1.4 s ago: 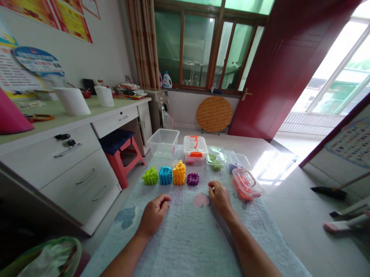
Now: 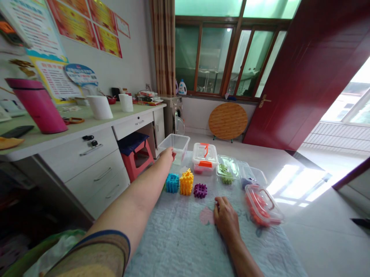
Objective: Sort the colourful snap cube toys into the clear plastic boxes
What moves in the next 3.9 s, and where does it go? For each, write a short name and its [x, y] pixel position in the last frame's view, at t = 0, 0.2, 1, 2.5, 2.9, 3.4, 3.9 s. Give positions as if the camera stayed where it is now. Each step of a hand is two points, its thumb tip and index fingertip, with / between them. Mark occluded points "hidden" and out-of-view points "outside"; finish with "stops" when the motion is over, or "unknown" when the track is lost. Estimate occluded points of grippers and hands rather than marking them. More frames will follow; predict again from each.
large clear lidless plastic box: [175, 148] [173, 145] [197, 228] [221, 246] [213, 242] [215, 244] [217, 241]
left hand: [172, 143]/[172, 145] [170, 141]/[171, 143] [176, 262]/[179, 269] [183, 211]/[181, 203] [173, 242]/[168, 226] [171, 274]/[168, 261] [174, 251]/[170, 251]
right hand: [218, 205]/[213, 202] [218, 205]/[213, 202] [225, 202]/[223, 200] [241, 209]/[226, 200] [243, 206]/[231, 202] [240, 204]/[231, 206] unknown

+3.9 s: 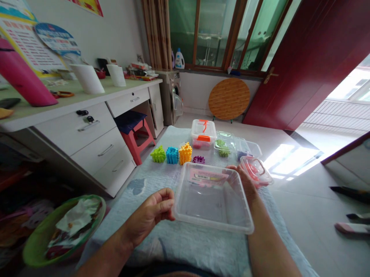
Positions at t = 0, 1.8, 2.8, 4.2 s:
single yellow snap piece: hidden hidden [199, 158] [198, 131]
left hand: [174, 201]/[172, 202] [203, 163]/[205, 160] [192, 151]/[198, 146] [198, 139]/[199, 135]

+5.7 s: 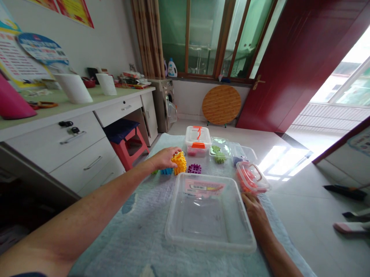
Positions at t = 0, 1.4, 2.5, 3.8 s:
yellow snap block stack: [179, 158] [197, 158] [216, 212] [219, 216]
left hand: [176, 166]/[183, 154] [196, 169]/[205, 148] [211, 226]/[214, 206] [223, 209]/[221, 207]
right hand: [240, 202]/[235, 202] [241, 203]/[236, 202] [226, 214]/[228, 216] [239, 204]/[235, 205]

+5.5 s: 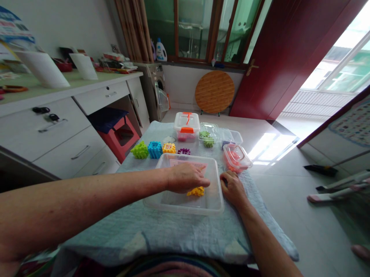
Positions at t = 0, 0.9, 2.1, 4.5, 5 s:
yellow snap block stack: [197, 191] [203, 192] [197, 188] [199, 183] [199, 183]
left hand: [197, 184]/[198, 188] [198, 194]/[199, 185] [198, 172]/[201, 172] [180, 206]/[201, 194] unknown

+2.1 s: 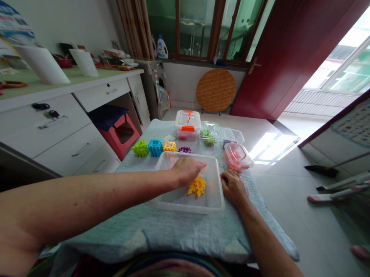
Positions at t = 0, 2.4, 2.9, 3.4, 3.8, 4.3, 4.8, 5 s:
yellow snap block with white window: [169, 145] [169, 145] [169, 145] [169, 145] [169, 145] [172, 148] [172, 136] [180, 136]
left hand: [199, 171]/[201, 170] [180, 205]/[201, 193] unknown

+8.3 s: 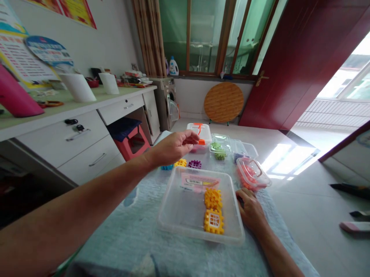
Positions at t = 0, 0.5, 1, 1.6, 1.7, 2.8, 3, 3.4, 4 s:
yellow square snap block: [180, 163] [184, 166] [185, 164] [196, 152] [199, 167] [197, 197] [197, 202] [200, 198] [200, 197]
left hand: [193, 150]/[200, 145] [187, 170]/[189, 165] [185, 172]/[188, 166] [190, 162]/[201, 150] [192, 176]/[204, 164] unknown

